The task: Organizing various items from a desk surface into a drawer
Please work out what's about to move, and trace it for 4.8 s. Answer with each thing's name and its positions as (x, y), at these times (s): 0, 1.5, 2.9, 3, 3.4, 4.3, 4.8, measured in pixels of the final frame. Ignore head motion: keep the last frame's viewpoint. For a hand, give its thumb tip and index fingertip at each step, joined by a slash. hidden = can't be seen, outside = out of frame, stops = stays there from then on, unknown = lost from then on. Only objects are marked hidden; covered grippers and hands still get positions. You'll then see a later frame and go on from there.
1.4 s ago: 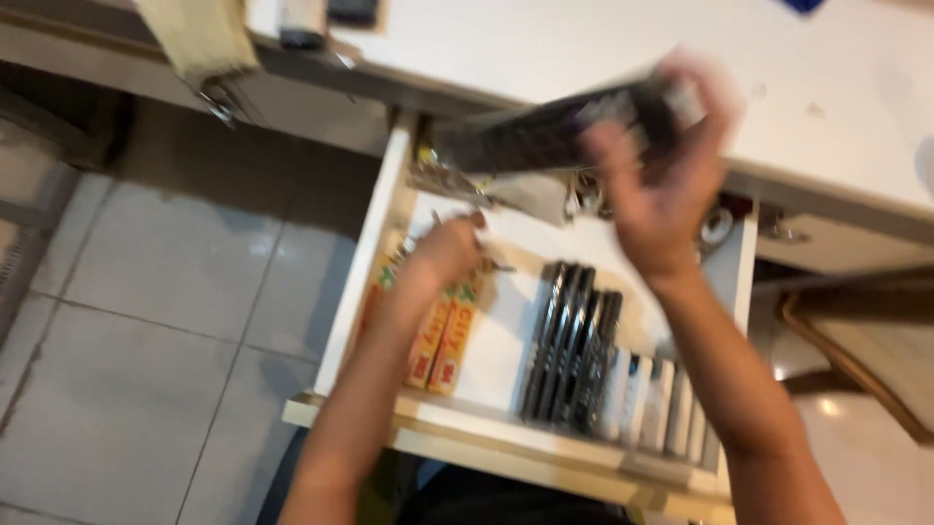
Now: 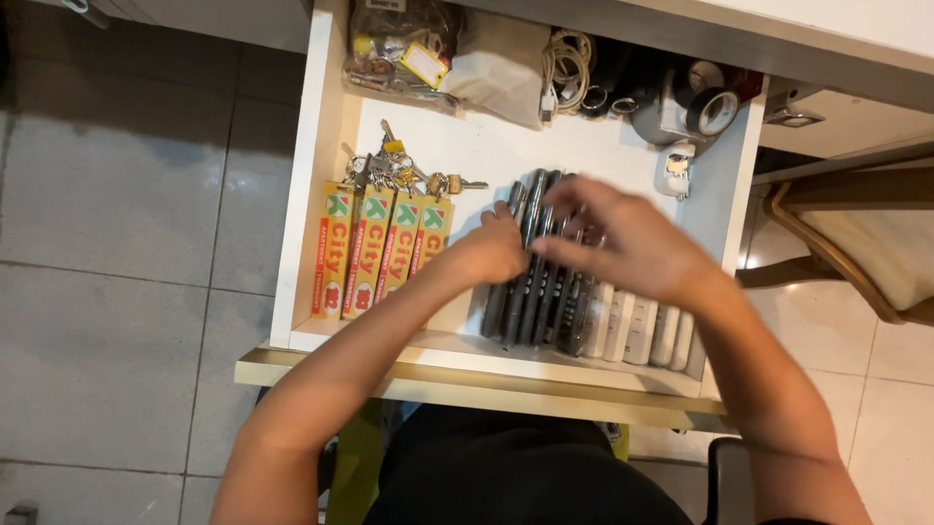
black remote in plastic wrap: (525, 255) (505, 287) (505, 287) (505, 287) (505, 287) (505, 287) (521, 296)
black remote with colored buttons in plastic wrap: hidden (535, 73) (484, 279) (484, 279) (484, 279) (484, 279) (492, 301)
black remote with white label: hidden hidden outside outside outside (476, 283) (495, 301)
left hand: (521, 256)/(497, 210) (499, 231)/(503, 214) (437, 144)/(439, 124) (440, 140)/(440, 129) (444, 110)/(440, 95) (459, 155)/(455, 145) (561, 216)/(554, 170)
right hand: (543, 253)/(547, 208) (524, 82)/(531, 71) outside outside outside (475, 213)/(492, 200) (587, 249)/(603, 195)

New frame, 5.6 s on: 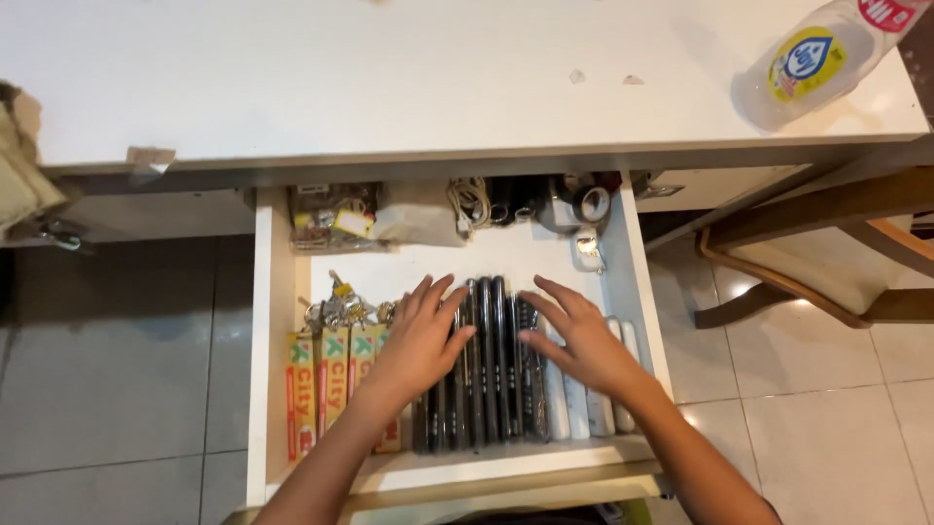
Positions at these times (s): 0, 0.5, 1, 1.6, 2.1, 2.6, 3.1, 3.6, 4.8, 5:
folded blue fabric bag: outside outside outside (459, 10) (397, 202) (360, 279) (426, 257) (379, 244) (820, 224) outside
pink and red tape rolls with red beads inside: hidden hidden outside outside (502, 266) (479, 392) stops
small silver scissors: hidden hidden hidden outside (361, 157) (354, 268) (432, 259) (519, 253) (689, 266) (689, 266)
small black stick-shaped item: hidden hidden hidden (495, 22) (431, 274) (420, 313) (409, 352) (399, 390) stops
left hand: (472, 333)/(468, 293) (477, 331)/(476, 295) (457, 312)/(459, 289) (463, 309)/(460, 284) (449, 238)/(424, 223) (391, 299)/(364, 283) (434, 272)/(425, 263) (376, 270)/(353, 242) (658, 264)/(665, 207) (654, 256)/(657, 223)
right hand: (523, 342)/(521, 299) (533, 337)/(523, 317) outside (516, 42)/outside (487, 324)/(480, 298) (497, 436)/(501, 427) (441, 304)/(444, 260) (537, 261)/(532, 251) outside outside

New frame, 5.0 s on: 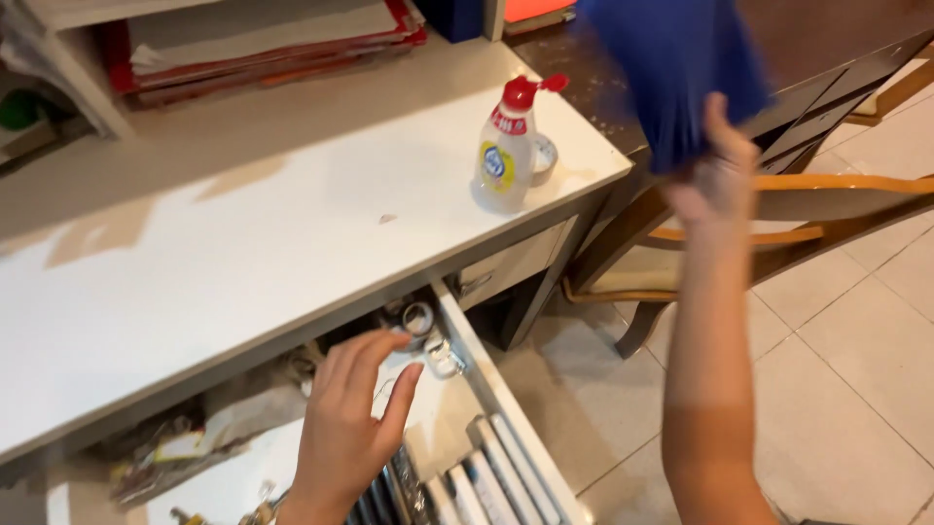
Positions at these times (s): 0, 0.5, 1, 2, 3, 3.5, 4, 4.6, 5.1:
folded blue fabric bag: (674, 70) (578, 146) stops
small silver scissors: (425, 381) (425, 381) (425, 381) hidden (340, 422) (390, 391) hidden hidden (371, 420)
white tape roll: (540, 156) (540, 156) (607, 198) (412, 405) (314, 337) stops
small clear tape scrap: (267, 487) (267, 487) (267, 487) (267, 487) hidden hidden hidden hidden outside
left hand: (417, 374)/(408, 344) (398, 382)/(398, 373) (341, 423)/(339, 412) (382, 371)/(380, 364) (314, 430)/(328, 420) (260, 455)/(263, 445) (271, 480)/(268, 473) outside outside
right hand: (703, 103)/(689, 78) (563, 171)/(569, 129) (578, 231)/(593, 225) (435, 413)/(432, 410) (385, 414)/(369, 392) (413, 389)/(422, 380) (340, 432)/(342, 414) outside outside

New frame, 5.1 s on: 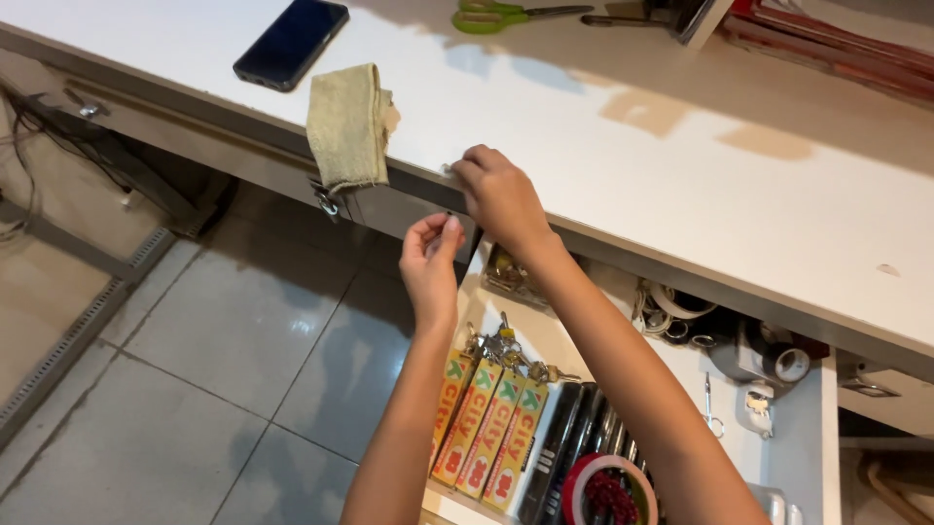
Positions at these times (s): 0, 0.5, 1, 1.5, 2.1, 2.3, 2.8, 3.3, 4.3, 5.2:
brown tape scrap: (451, 169) (565, 94) (562, 80) (566, 93) stops
small clear tape scrap: (450, 216) (493, 152) (535, 91) (541, 102) (538, 117) (539, 103) stops
small pinkish tape scrap: (887, 270) (887, 270) (887, 270) (887, 270) (887, 270) (887, 270) (887, 270) (887, 270) (901, 279) (554, 121)
left hand: (454, 222)/(443, 220) (468, 219)/(454, 215) (536, 90)/(529, 84) (528, 102)/(527, 100) (529, 115)/(539, 102) (535, 112)/(532, 100) (553, 172)/(554, 166) (534, 137)/(529, 128) (733, 234)/(736, 209) (695, 183)/(675, 152)
right hand: (461, 184)/(456, 172) (564, 105)/(570, 89) (560, 84)/(569, 66) (573, 91)/(582, 65) (601, 90)/(605, 73) (596, 104)/(595, 87) (605, 213)/(608, 197) (711, 325)/(706, 304) (879, 289)/(888, 276) (575, 105)/(571, 86)

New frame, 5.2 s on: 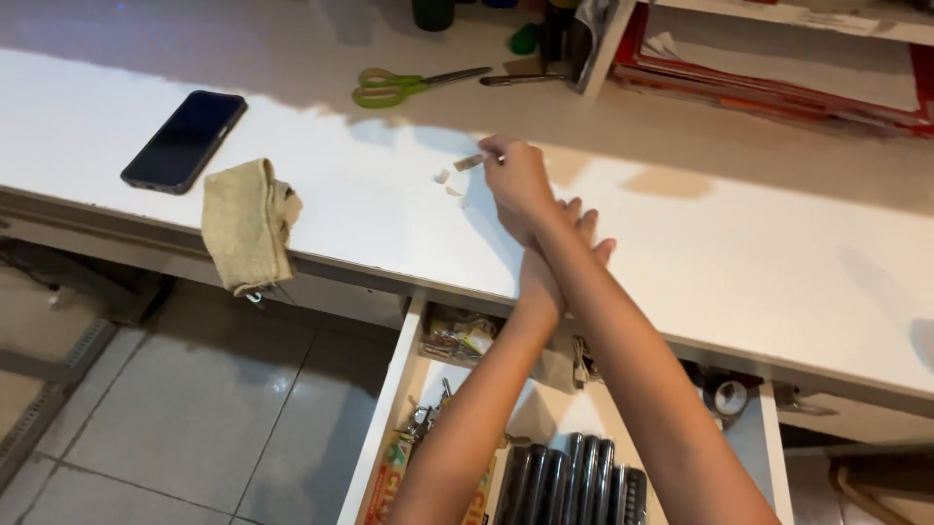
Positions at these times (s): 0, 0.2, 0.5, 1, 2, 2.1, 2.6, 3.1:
brown tape scrap: (468, 162) (463, 162) (465, 161) (468, 131) (457, 175) stops
left hand: (606, 227)/(585, 197) (605, 224)/(582, 194) (605, 226)/(579, 198) (615, 241)/(591, 209) (600, 242)/(589, 217) (596, 249)/(588, 225) (591, 247)/(574, 213) (587, 296)/(576, 262)
right hand: (481, 163)/(475, 145) (448, 197)/(464, 146) (463, 166)/(453, 156) (466, 150)/(467, 131) (492, 168)/(497, 154) (518, 186)/(526, 171) (802, 372)/(805, 358) (817, 431)/(810, 390)

